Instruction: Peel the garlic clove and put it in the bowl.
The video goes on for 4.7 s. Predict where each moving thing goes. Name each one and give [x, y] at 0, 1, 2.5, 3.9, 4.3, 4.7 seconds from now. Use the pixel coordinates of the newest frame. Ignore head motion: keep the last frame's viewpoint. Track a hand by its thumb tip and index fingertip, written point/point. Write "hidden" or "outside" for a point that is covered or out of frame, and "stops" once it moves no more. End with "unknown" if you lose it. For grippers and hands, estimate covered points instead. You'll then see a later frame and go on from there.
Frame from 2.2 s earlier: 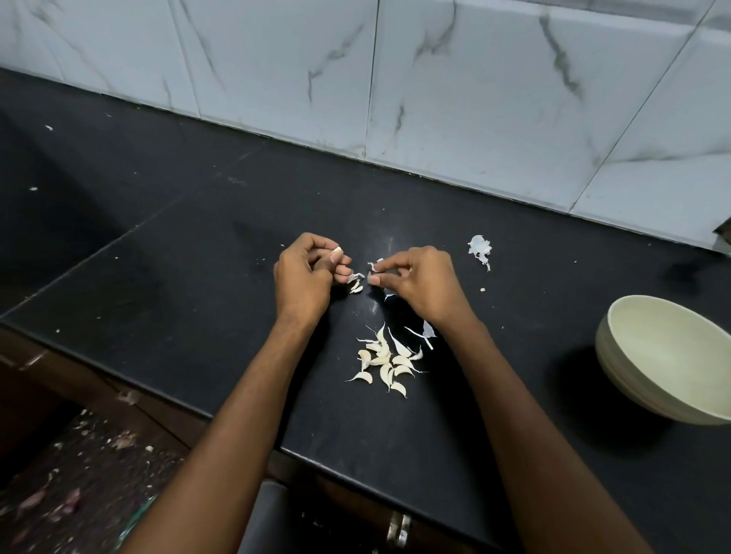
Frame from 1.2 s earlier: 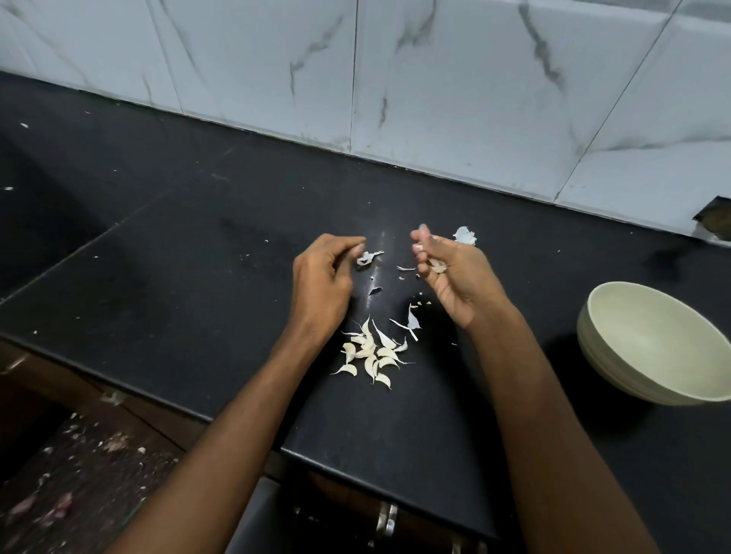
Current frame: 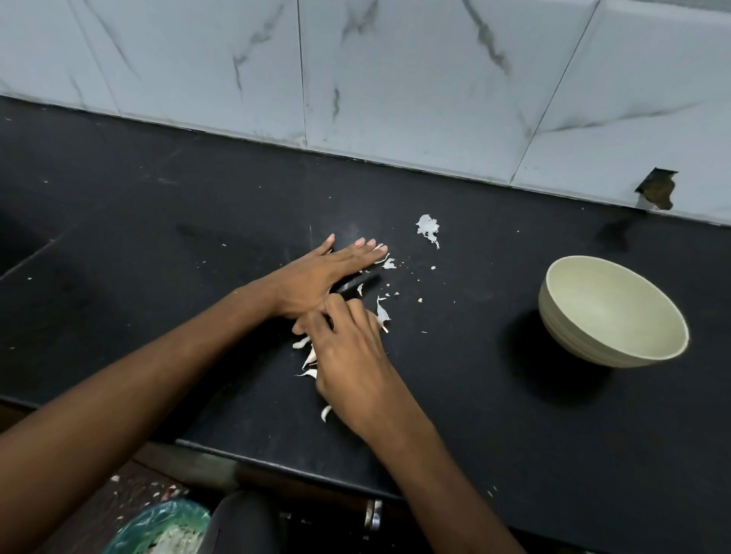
pile of garlic cloves: [311, 359] [311, 359] [311, 359] [311, 359] [331, 368] [325, 361]
loose papery garlic skins: [387, 263] [356, 258] [368, 272] [427, 246] stops
left hand: [358, 300]/[381, 248] [278, 195]/[311, 208] [306, 266]/[308, 260] [323, 336]/[304, 266] [348, 439]/[308, 321] [317, 369]/[298, 320]
right hand: [333, 358]/[304, 330] [359, 253]/[367, 237] [327, 275]/[322, 256] [399, 280]/[396, 273] [328, 398]/[356, 342] [351, 338]/[364, 328]

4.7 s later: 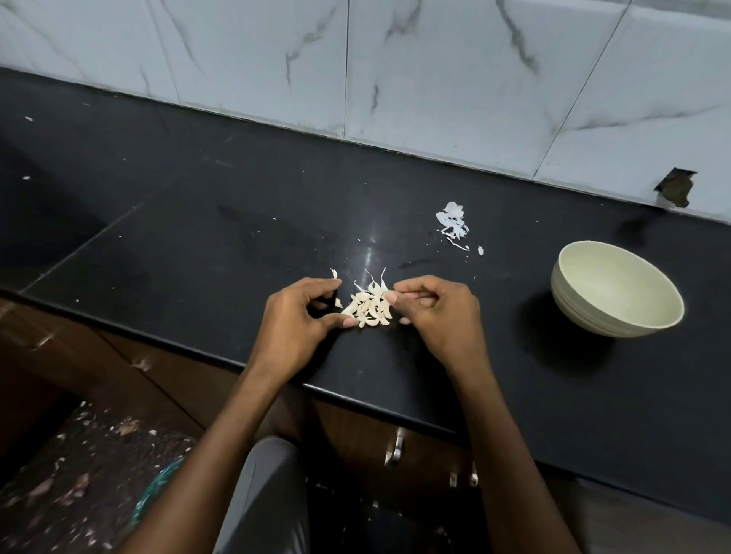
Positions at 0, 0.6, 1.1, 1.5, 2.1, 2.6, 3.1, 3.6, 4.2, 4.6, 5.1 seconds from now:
pile of garlic cloves: [368, 306] [372, 306] [372, 305] [372, 306] [372, 306] [373, 303] [367, 301] [376, 301] [386, 301] stops
left hand: [355, 321]/[341, 281] [352, 281]/[358, 268] [359, 285]/[356, 291] [389, 250]/[382, 242] [366, 293]/[360, 278] [373, 327]/[358, 274] [373, 324]/[356, 276] [371, 308]/[357, 269] [397, 289]/[396, 279] [395, 281]/[384, 278] [400, 278]/[401, 274]
right hand: [385, 296]/[396, 290] [400, 283]/[400, 290] [399, 284]/[392, 288] [405, 257]/[401, 247] [477, 229]/[471, 224] [447, 239]/[450, 230] [377, 317]/[382, 313] [411, 280]/[409, 283] [419, 280]/[417, 280] [404, 276]/[397, 267] [413, 265]/[401, 281]

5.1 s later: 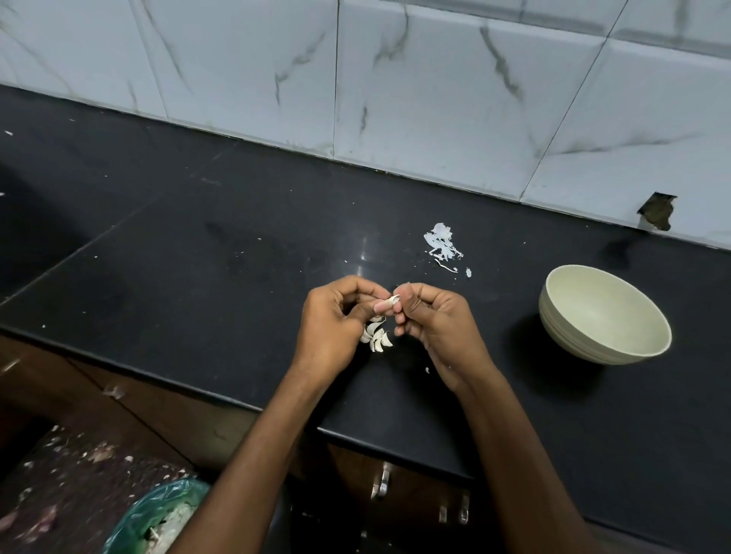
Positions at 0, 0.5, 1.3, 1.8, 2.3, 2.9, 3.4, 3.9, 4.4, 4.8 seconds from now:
garlic clove: hidden hidden hidden hidden [369, 303] [369, 300] [417, 302] [437, 302] [457, 292] [449, 295]
pile of garlic cloves: [376, 335] [376, 335] [354, 323] [350, 321] [345, 315] [343, 317] [350, 313] [356, 308] [364, 303] [364, 303]
left hand: [386, 303]/[387, 299] [353, 285]/[356, 281] [336, 333]/[323, 301] [330, 315]/[327, 294] [297, 293]/[310, 282] [370, 336]/[339, 271] [369, 305]/[360, 271] [405, 288]/[389, 242] [463, 305]/[460, 290] [454, 307]/[450, 293]
right hand: [399, 290]/[387, 305] [440, 258]/[436, 252] [366, 372]/[377, 323] [414, 391]/[416, 346] [382, 318]/[384, 299] [371, 305]/[371, 298] [417, 311]/[417, 298] [433, 306]/[431, 302] [462, 294]/[464, 291] [458, 294]/[456, 292]

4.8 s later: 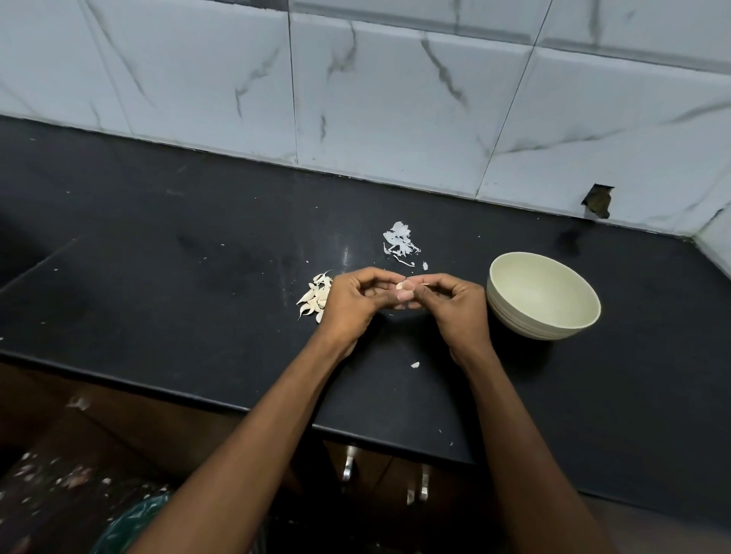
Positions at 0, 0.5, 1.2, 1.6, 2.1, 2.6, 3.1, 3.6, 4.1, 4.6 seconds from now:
left hand: [406, 296]/[402, 284] [389, 281]/[390, 276] [393, 286]/[390, 286] [395, 289]/[392, 289] [390, 283]/[389, 282] [386, 279]/[386, 279] [347, 270]/[349, 270] [397, 282]/[398, 273] [393, 289]/[392, 286] [396, 293]/[395, 288]

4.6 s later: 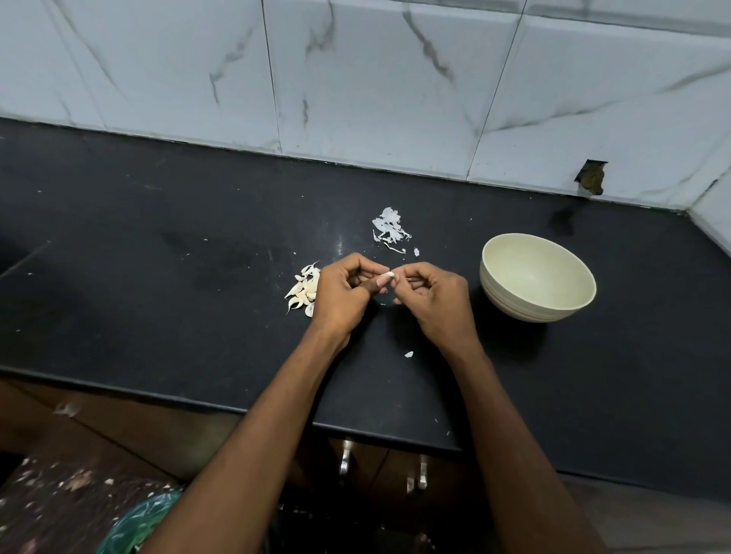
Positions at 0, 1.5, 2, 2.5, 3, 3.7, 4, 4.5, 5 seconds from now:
garlic clove: [389, 275] [386, 266] [373, 258] [373, 256] [377, 257] [387, 255] stops
left hand: [388, 282]/[386, 276] [377, 268]/[390, 268] [366, 262]/[376, 259] [367, 261]/[379, 257] [372, 262]/[382, 253] [379, 263]/[382, 260] [379, 263]/[382, 261] stops
right hand: [396, 281]/[391, 278] [400, 270]/[394, 268] [421, 250]/[414, 246] [422, 243]/[400, 237] [383, 264]/[384, 259] [392, 267]/[388, 261] stops

